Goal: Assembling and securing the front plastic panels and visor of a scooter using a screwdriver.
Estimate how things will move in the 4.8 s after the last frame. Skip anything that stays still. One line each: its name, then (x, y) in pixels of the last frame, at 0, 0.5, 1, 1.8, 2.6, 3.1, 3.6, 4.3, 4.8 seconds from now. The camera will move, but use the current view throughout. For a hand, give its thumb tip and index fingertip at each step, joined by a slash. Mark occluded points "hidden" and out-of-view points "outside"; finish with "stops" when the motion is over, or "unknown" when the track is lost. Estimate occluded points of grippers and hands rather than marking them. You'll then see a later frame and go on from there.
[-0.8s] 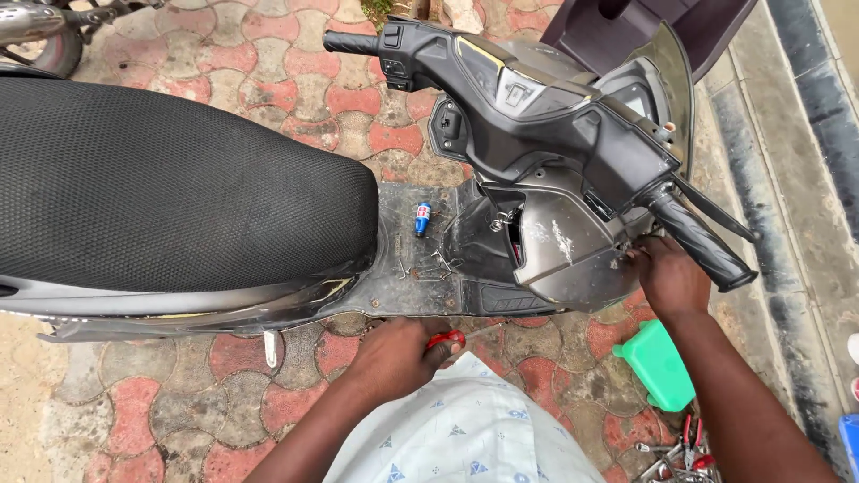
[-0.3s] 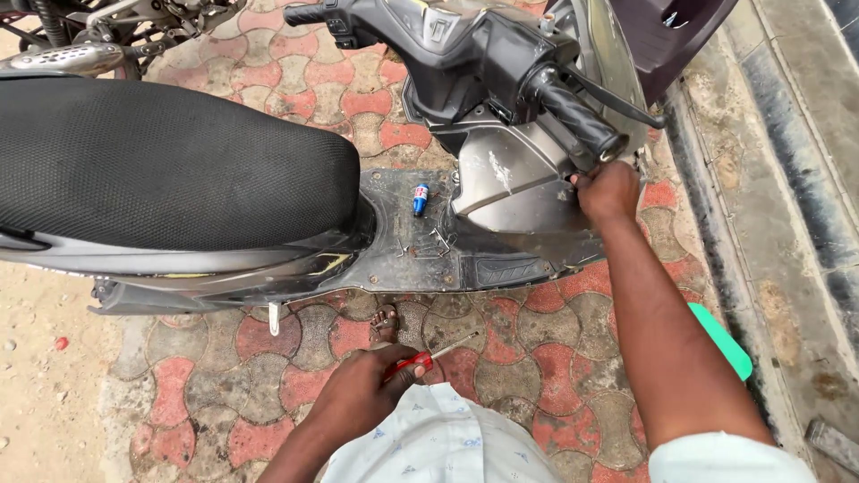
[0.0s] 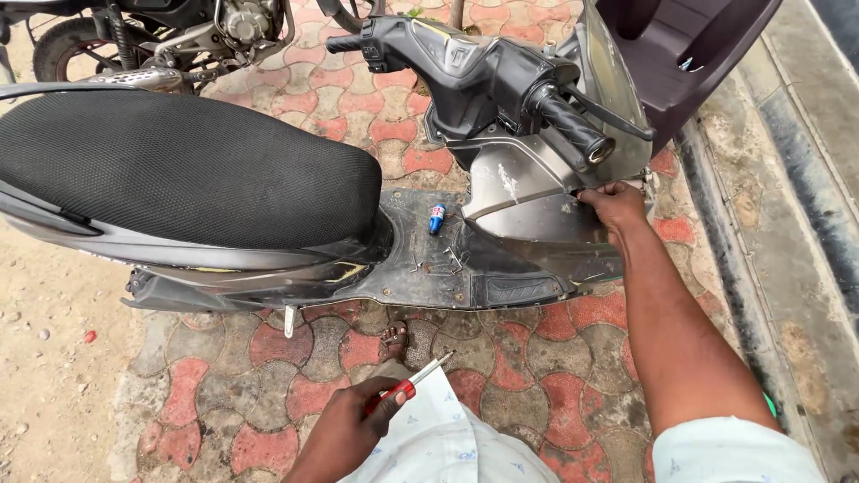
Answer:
red-handled screwdriver: (409, 384) (425, 347) (413, 255) (356, 208) (471, 163) (481, 163) (466, 162) (394, 192) (422, 179)
left hand: (407, 398)/(403, 394) (416, 358)/(410, 350) (403, 255)/(400, 260) (346, 219)/(352, 212) (471, 160)/(461, 186) (481, 164)/(466, 189) (464, 165)/(459, 186) (395, 194)/(391, 214) (419, 178)/(407, 199)
right hand: (580, 198)/(593, 196) (580, 200)/(590, 193) (548, 182)/(589, 185) (564, 188)/(586, 192) (569, 185)/(590, 184) (572, 197)/(592, 200) (569, 203)/(594, 201) (562, 191)/(590, 194) (562, 193)/(592, 191)

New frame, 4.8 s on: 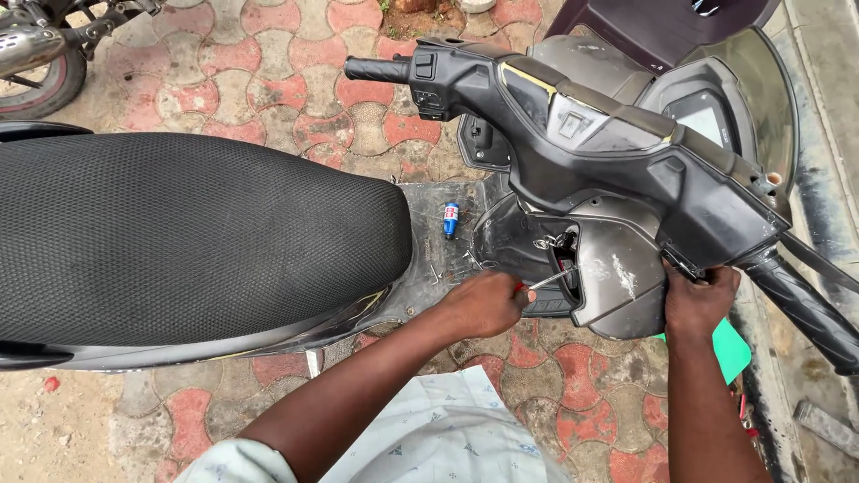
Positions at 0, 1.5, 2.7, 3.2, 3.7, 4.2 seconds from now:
red-handled screwdriver: (533, 287) (552, 286) hidden hidden (551, 280) hidden
left hand: (535, 292)/(511, 307) (536, 305)/(533, 297) (557, 283)/(554, 275) (548, 287)/(534, 278) (541, 293)/(537, 284) (571, 290)/(571, 285)

